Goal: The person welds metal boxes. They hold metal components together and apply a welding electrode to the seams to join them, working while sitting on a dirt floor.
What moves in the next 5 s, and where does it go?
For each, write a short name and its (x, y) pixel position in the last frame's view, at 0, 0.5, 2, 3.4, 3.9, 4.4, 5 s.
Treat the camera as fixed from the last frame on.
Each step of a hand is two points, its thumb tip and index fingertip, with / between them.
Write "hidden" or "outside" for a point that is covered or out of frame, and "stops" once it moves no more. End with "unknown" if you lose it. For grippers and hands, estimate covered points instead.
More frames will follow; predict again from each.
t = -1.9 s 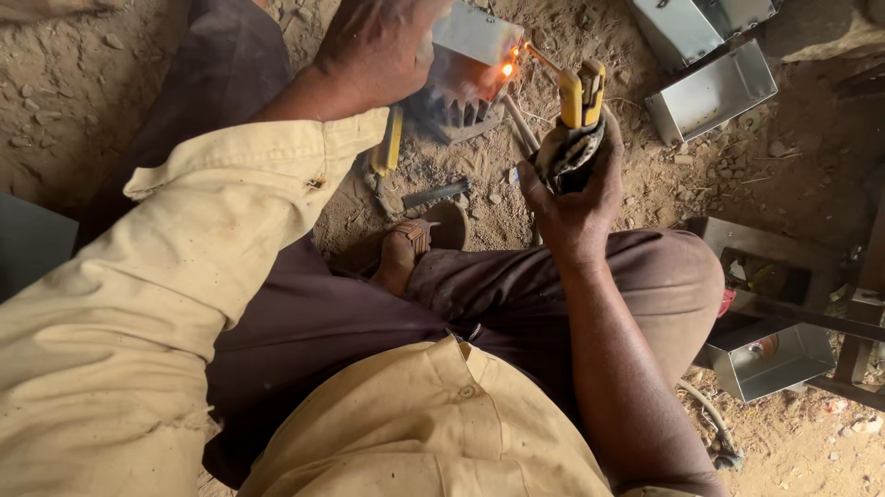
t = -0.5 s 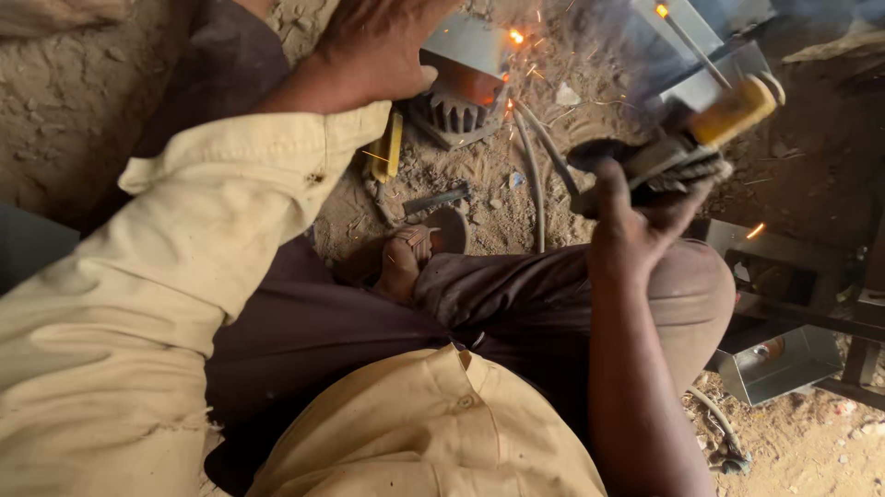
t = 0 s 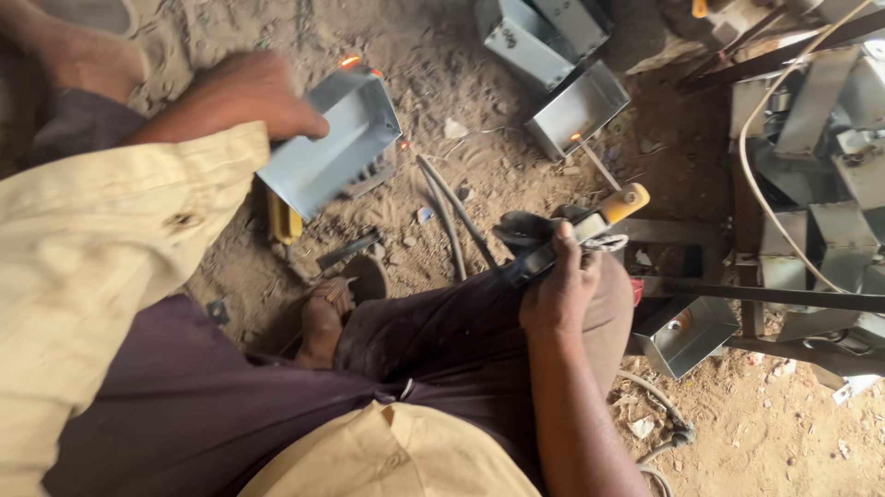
yellow welding electrode holder: (584, 229) (584, 231) (574, 232) (551, 248) (553, 246) (557, 222) (553, 241)
sheet metal box: (332, 141) (555, 40) (595, 99) stops
left hand: (309, 131)/(277, 104) (497, 37)/(494, 60) (338, 317)/(329, 313) unknown
right hand: (565, 227)/(573, 221) (575, 222)/(572, 223) (567, 229)/(561, 226) (538, 250)/(532, 244) (541, 246)/(542, 242) (528, 255)/(540, 213) (549, 237)/(539, 236)

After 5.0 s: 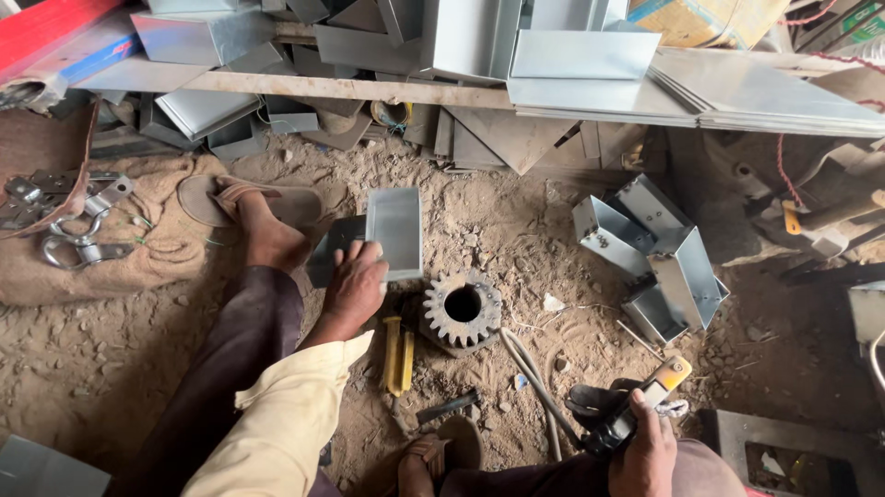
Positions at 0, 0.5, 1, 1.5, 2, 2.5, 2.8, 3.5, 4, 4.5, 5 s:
yellow welding electrode holder: (643, 400) (643, 397) (636, 390) (639, 388) (640, 402) (627, 391) (591, 357) (555, 335) (556, 332) (566, 333) (555, 331)
sheet metal box: (396, 232) (421, 246) stops
sheet metal box: (335, 251) (346, 305) stops
sheet metal box: hidden hidden hidden (391, 187) (402, 269) (379, 279) stops
sheet metal box: (470, 37) (408, 91) (355, 137) (310, 175) (368, 245) (453, 288) (449, 281) (444, 269) stops
right hand: (639, 395)/(628, 393) (639, 392)/(621, 383) (634, 384)/(621, 381) (635, 384)/(612, 374) (640, 395)/(619, 386) (609, 398)/(620, 387) (551, 389)/(601, 351) (518, 371)/(570, 327) (520, 372)/(572, 328) (527, 370)/(569, 333) (518, 369)/(567, 327)

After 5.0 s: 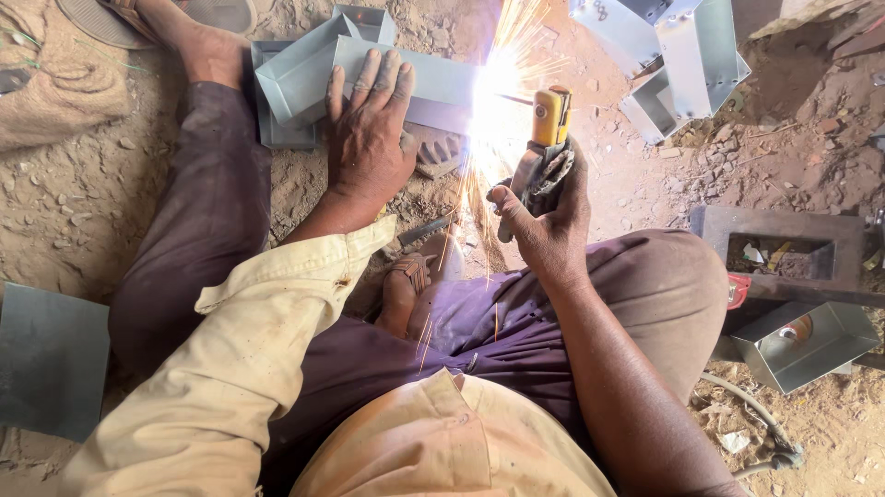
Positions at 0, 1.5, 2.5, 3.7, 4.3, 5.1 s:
yellow welding electrode holder: (543, 142) (540, 152) (542, 120) (588, 127) (598, 125) (577, 131)
sheet metal box: (409, 84) (404, 81) (411, 81) (421, 82) (411, 98) (404, 117)
left hand: (404, 134)/(401, 66) (400, 123)/(404, 59) (400, 131)/(403, 58) (394, 87)/(410, 52) (386, 134)/(392, 84) (392, 153)/(398, 81)
right hand: (499, 192)/(559, 136) (496, 206)/(553, 146) (496, 173)/(562, 114) (531, 167)/(595, 127) (542, 167)/(603, 131) (523, 179)/(592, 129)

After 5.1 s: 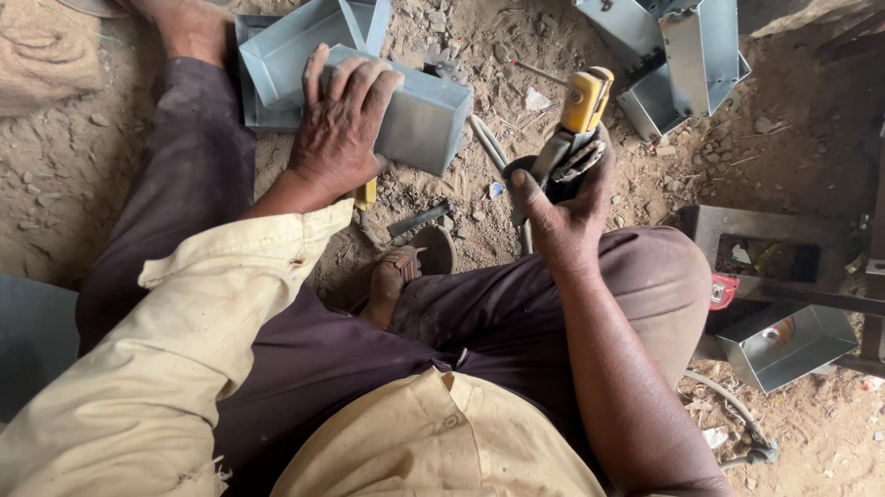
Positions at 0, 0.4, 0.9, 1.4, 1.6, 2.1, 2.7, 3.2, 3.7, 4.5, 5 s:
yellow welding electrode holder: (574, 127) (551, 139) (514, 88) (497, 79) (495, 78) (499, 79) (511, 75) (500, 79) stops
sheet metal box: (398, 110) (391, 91) (392, 83) (394, 84) stops
left hand: (386, 147)/(393, 73) (387, 143)/(357, 47) (381, 136)/(358, 42) (378, 133)/(357, 41) (379, 134)/(358, 42) (379, 134)/(357, 42) (393, 137)/(355, 45) (381, 123)/(361, 40) (398, 131)/(356, 35) (386, 133)/(365, 39) (397, 135)/(358, 38)
right hand: (518, 175)/(589, 124) (499, 189)/(574, 127) (462, 155)/(539, 87) (445, 139)/(519, 69) (446, 141)/(517, 74) (444, 134)/(518, 71) (470, 132)/(525, 70) (450, 138)/(517, 70) (462, 146)/(526, 74) (449, 142)/(512, 71) (458, 147)/(517, 72)

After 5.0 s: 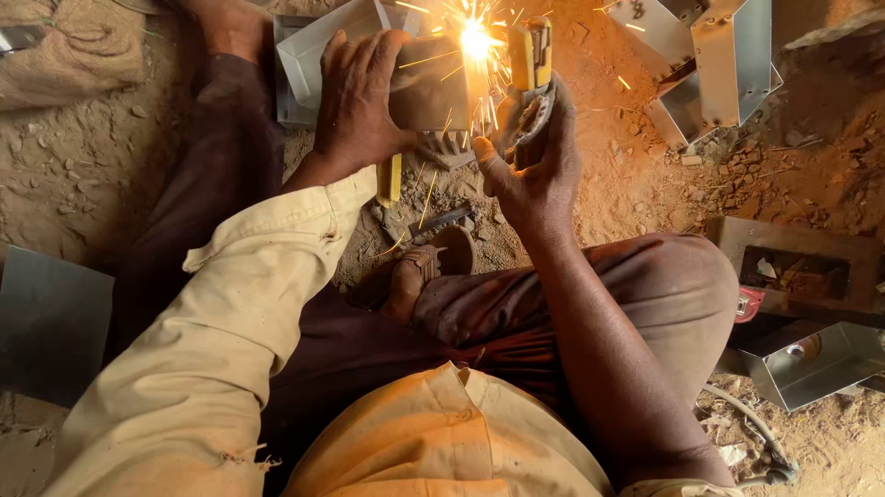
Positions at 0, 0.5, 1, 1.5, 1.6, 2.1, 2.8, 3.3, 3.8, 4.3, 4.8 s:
yellow welding electrode holder: (528, 86) (534, 87) (517, 92) (531, 107) (570, 85) (650, 92) (506, 111) (504, 105) (499, 105) (500, 106) (506, 108)
sheet metal box: (429, 83) (428, 86) (428, 85) (429, 83) (429, 82) (409, 44) (383, 54) stops
left hand: (422, 136)/(391, 38) (414, 132)/(398, 36) (415, 129)/(399, 38) (410, 131)/(390, 49) (411, 123)/(391, 43) (398, 41)/(383, 39) (380, 51)/(372, 53) (383, 52)/(379, 57) (383, 54)/(371, 58) (384, 54)/(376, 56) (386, 55)/(385, 61)
right hand: (485, 150)/(549, 78) (483, 145)/(557, 80) (474, 153)/(539, 80) (485, 161)/(546, 81) (501, 155)/(577, 81) (585, 132)/(654, 102) (469, 172)/(529, 98) stops

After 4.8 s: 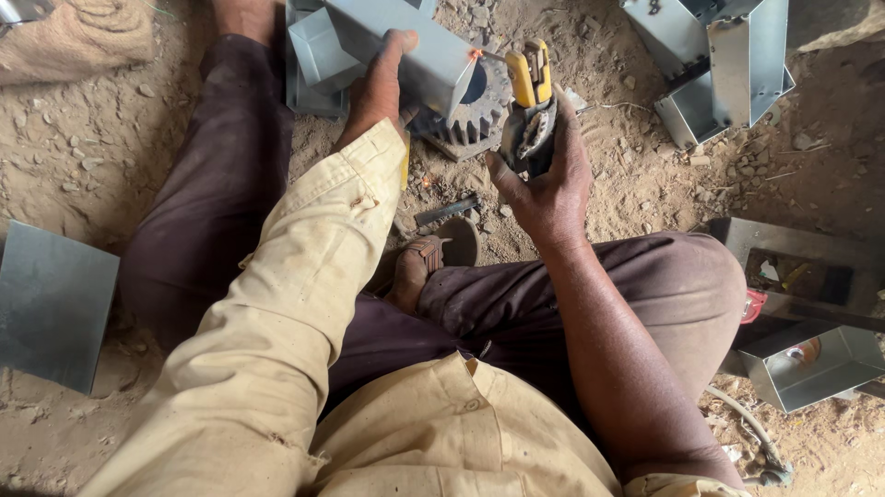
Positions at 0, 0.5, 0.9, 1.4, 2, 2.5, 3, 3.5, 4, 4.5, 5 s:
yellow welding electrode holder: (531, 102) (535, 100) (563, 99) (556, 118) (559, 127) (539, 131) (538, 130) (566, 128) (534, 135) (537, 150) (605, 120)
left hand: (409, 41)/(406, 47) (413, 40)/(408, 49) (405, 43)/(406, 52) (411, 54)/(414, 57) (426, 45)/(408, 52) (430, 46)/(406, 55) (429, 45)/(410, 54) (428, 51)/(428, 60) (429, 46)/(404, 51) (433, 50)/(430, 55) (419, 47)/(436, 52)
right hand: (488, 159)/(551, 89) (503, 171)/(551, 91) (510, 153)/(580, 90) (513, 167)/(576, 101) (515, 175)/(581, 110) (500, 185)/(562, 115) (506, 189)/(558, 113) (516, 178)/(581, 108) (498, 189)/(553, 115) (507, 206)/(549, 125) (544, 170)/(614, 109)

